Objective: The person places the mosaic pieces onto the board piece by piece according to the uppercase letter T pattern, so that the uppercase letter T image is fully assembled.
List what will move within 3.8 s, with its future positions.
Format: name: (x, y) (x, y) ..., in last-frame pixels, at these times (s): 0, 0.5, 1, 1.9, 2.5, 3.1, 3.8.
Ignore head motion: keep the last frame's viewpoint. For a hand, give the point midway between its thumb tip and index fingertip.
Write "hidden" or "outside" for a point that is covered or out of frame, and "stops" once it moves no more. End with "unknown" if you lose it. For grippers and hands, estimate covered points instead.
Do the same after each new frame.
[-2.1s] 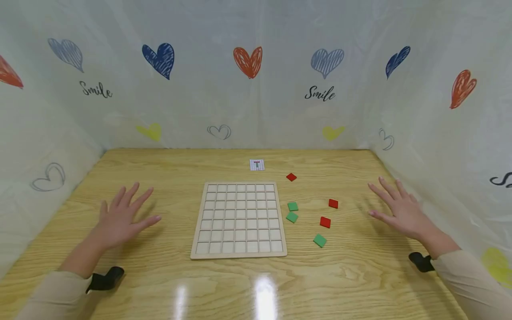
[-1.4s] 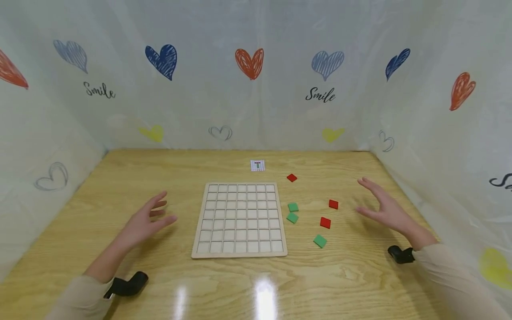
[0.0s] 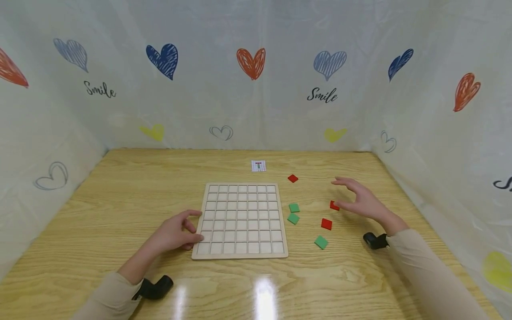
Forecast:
right hand: (333, 195) (322, 190) (314, 186) (301, 182) (294, 179) (293, 184) (283, 186)

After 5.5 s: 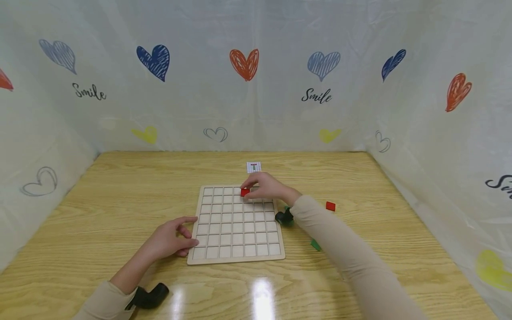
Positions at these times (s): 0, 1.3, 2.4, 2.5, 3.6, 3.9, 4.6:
red square mosaic tile: (245, 191) (228, 196) stops
right hand: (240, 195) (222, 199) (225, 199) (225, 199) (244, 204) (253, 203) (275, 199)

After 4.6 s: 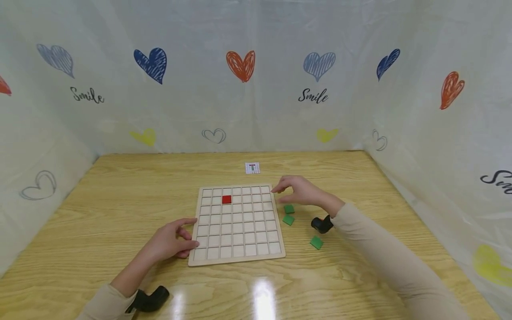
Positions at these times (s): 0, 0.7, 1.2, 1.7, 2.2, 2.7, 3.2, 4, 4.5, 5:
red square mosaic tile: (329, 204) (329, 204) (329, 204) (329, 204) (328, 204) (328, 204) (322, 202) (309, 198) (299, 199) (286, 201)
right hand: (273, 199) (294, 203) (310, 205) (322, 205) (328, 208) (327, 208) (321, 205) (309, 202) (298, 202) (285, 203)

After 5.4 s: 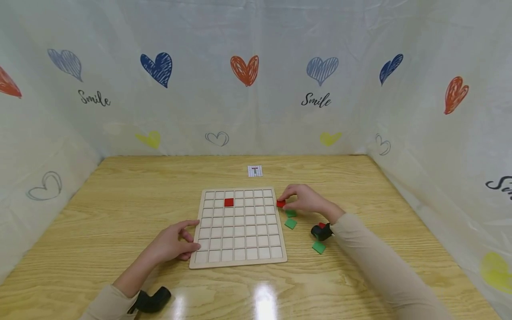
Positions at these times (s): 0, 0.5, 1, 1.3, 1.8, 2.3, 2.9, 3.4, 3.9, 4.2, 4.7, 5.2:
red square mosaic tile: (281, 204) (271, 203) (263, 203) (258, 204) (248, 202) (240, 202) stops
right hand: (278, 206) (269, 206) (260, 206) (255, 206) (244, 205) (236, 204) (235, 205) (239, 204) (248, 210) (253, 211) (264, 210) (275, 214)

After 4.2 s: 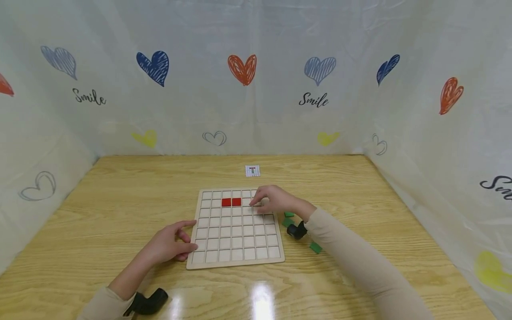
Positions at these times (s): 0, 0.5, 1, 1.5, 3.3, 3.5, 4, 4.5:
red square mosaic tile: hidden hidden (321, 227) (321, 227) (321, 227) (321, 227) (316, 224) (306, 219)
right hand: (250, 211) (261, 210) (273, 214) (286, 217) (319, 233) (321, 234) (315, 230) (304, 224)

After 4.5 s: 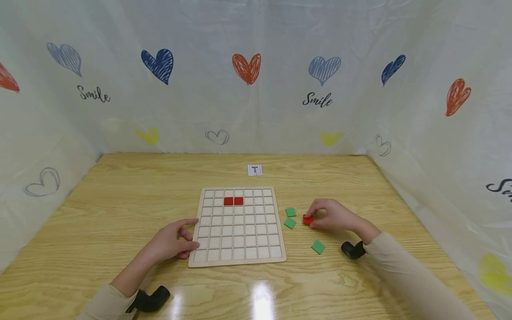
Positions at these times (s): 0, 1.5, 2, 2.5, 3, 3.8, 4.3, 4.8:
red square mosaic tile: (308, 220) (280, 208) (271, 205) (263, 205) (255, 203) (248, 201) stops
right hand: (306, 224) (278, 212) (269, 209) (260, 208) (252, 205) (245, 204) stops

